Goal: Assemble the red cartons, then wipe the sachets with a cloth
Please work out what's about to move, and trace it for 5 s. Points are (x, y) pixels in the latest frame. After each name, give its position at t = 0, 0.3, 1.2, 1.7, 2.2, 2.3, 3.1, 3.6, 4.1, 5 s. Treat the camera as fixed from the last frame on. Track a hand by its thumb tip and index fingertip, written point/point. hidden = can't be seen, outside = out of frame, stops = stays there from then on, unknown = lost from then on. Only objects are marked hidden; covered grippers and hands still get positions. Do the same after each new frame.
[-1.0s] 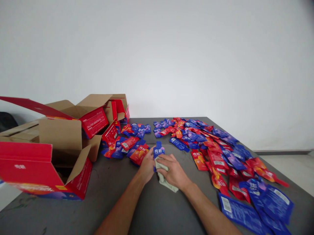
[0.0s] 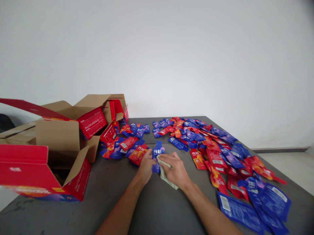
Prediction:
pale green cloth: (166, 175) (169, 175) (172, 169) (167, 176) (166, 176) (165, 176) (167, 173) (183, 167) (182, 168) (176, 164)
blue sachet: (157, 157) (157, 157) (162, 162) (160, 153) (145, 150) (145, 150) (140, 144) stops
blue sachet: (178, 144) (178, 144) (178, 144) (178, 144) (178, 144) (178, 144) (178, 144) (180, 143) (171, 146) (168, 159)
left hand: (159, 162)/(159, 150) (157, 157)/(154, 149) (162, 157)/(163, 151) (160, 157)/(162, 149) (151, 158)/(154, 152) (150, 159)/(153, 152) (147, 148)/(148, 142) (179, 151)/(182, 144) (166, 148)/(169, 151) (167, 169)/(171, 150)
right hand: (163, 162)/(157, 159) (165, 159)/(163, 155) (170, 154)/(167, 151) (163, 162)/(157, 160) (163, 161)/(160, 159) (163, 162)/(159, 159) (166, 159)/(163, 156) (183, 155)/(181, 151) (179, 154)/(176, 152) (174, 153)/(170, 149)

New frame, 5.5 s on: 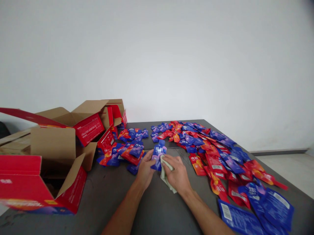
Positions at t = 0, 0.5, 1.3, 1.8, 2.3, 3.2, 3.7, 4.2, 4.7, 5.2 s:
pale green cloth: (166, 175) (167, 178) (174, 171) (170, 183) (176, 178) stops
blue sachet: (158, 157) (159, 158) (164, 164) (164, 161) (154, 153) (139, 150) stops
bunch of red and blue sachets: hidden hidden hidden hidden hidden (183, 137) (188, 137) (184, 139) (172, 149) (163, 153)
left hand: (158, 163)/(158, 150) (160, 161)/(158, 151) (162, 163)/(165, 157) (160, 158)/(164, 154) (153, 158)/(154, 148) (142, 150)/(142, 146) (176, 151)/(172, 141) (184, 150)/(182, 139) (167, 158)/(172, 151) (158, 159)/(161, 155)
right hand: (163, 164)/(159, 161) (165, 162)/(163, 157) (174, 157)/(171, 152) (167, 166)/(162, 163) (155, 166)/(154, 156) (149, 161)/(148, 153) (185, 140)/(190, 133) unknown

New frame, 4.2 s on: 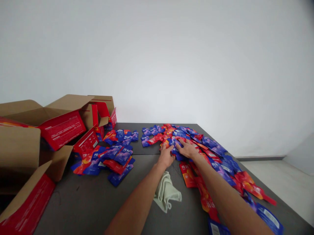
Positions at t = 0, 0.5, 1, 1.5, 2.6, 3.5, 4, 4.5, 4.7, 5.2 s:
pale green cloth: (166, 191) (166, 191) (166, 191) (166, 191) (151, 186) (148, 173) (146, 180) (142, 185) (142, 178) (141, 183)
bunch of red and blue sachets: (176, 146) (162, 158) (148, 166) (157, 171) stops
blue sachet: hidden hidden (144, 172) (140, 197) (134, 181) (134, 195) (133, 183) (133, 186) (129, 184) (134, 184)
left hand: (174, 158)/(173, 145) (155, 167)/(162, 159) (144, 170)/(148, 165) (146, 173)/(147, 175) (138, 183)/(142, 167) (143, 195)/(150, 163) (139, 179)/(142, 162) (141, 172)/(141, 163) (137, 166)/(142, 160) (141, 169)/(144, 161)

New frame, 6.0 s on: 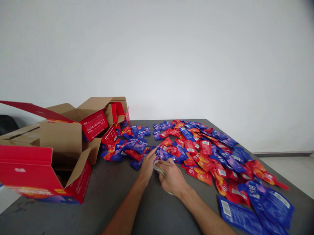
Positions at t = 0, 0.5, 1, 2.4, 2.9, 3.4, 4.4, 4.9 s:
pale green cloth: (159, 168) (171, 174) (171, 181) (172, 182) (171, 177) (162, 163) (158, 169) (163, 170)
blue sachet: (158, 153) (138, 155) (135, 173) stops
blue sachet: (164, 155) (164, 155) (158, 154) (156, 153) hidden hidden (155, 156) (156, 156)
left hand: (156, 154)/(158, 148) (141, 159)/(143, 151) (158, 158)/(158, 152) (156, 156)/(157, 152) unknown
right hand: (161, 172)/(154, 169) (170, 165)/(167, 162) (168, 171)/(164, 169) (166, 172)/(159, 162) (168, 167)/(162, 161) (165, 166)/(158, 159) (162, 174)/(153, 174) (163, 165)/(158, 158)

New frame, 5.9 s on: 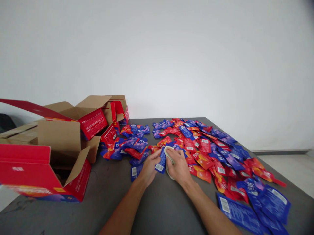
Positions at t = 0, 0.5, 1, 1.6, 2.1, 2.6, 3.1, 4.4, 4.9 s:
pale green cloth: (169, 159) (165, 172) (169, 174) (169, 173) (169, 171) (167, 168) (163, 171) (160, 160) (168, 166)
blue sachet: (161, 161) (150, 151) (141, 157) (134, 166) stops
red sachet: hidden (157, 154) (157, 154) (156, 152) (155, 157) (158, 161) (154, 152) (158, 157) (155, 156)
left hand: (163, 158)/(164, 148) (151, 157)/(154, 148) (146, 164)/(151, 157) (160, 159)/(158, 153) (154, 159)/(154, 151) (158, 153)/(156, 156) (157, 152)/(153, 156) (158, 152)/(159, 146) (154, 155)/(153, 148)
right hand: (168, 158)/(163, 151) (164, 166)/(158, 165) (167, 164)/(162, 162) (168, 164)/(163, 161) (167, 162)/(162, 156) (167, 160)/(162, 153) (162, 165)/(155, 159) (163, 166)/(154, 160) (167, 160)/(163, 153)

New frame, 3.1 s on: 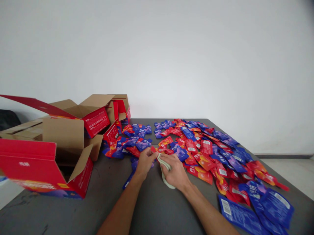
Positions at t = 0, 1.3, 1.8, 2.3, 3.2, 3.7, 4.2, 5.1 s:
pale green cloth: (165, 171) (162, 160) (170, 166) (160, 165) (165, 170) (172, 171) (171, 170) (170, 161)
red sachet: (156, 152) (160, 157) (157, 156) (158, 154) (155, 154) (139, 162) (142, 161) (142, 161)
red sachet: hidden hidden hidden hidden (166, 153) (166, 153) (164, 153) (165, 163)
left hand: (158, 152)/(155, 156) (160, 152)/(161, 146) (156, 155)/(155, 147) (155, 148)/(160, 149) (155, 154)/(156, 146) (154, 157)/(156, 149) (161, 159)/(162, 149) (164, 166)/(167, 151)
right hand: (164, 165)/(157, 158) (165, 166)/(156, 160) (169, 160)/(165, 153) (160, 167)/(153, 161) (165, 166)/(159, 161) (171, 163)/(167, 159) (171, 162)/(166, 157) (171, 156)/(166, 150)

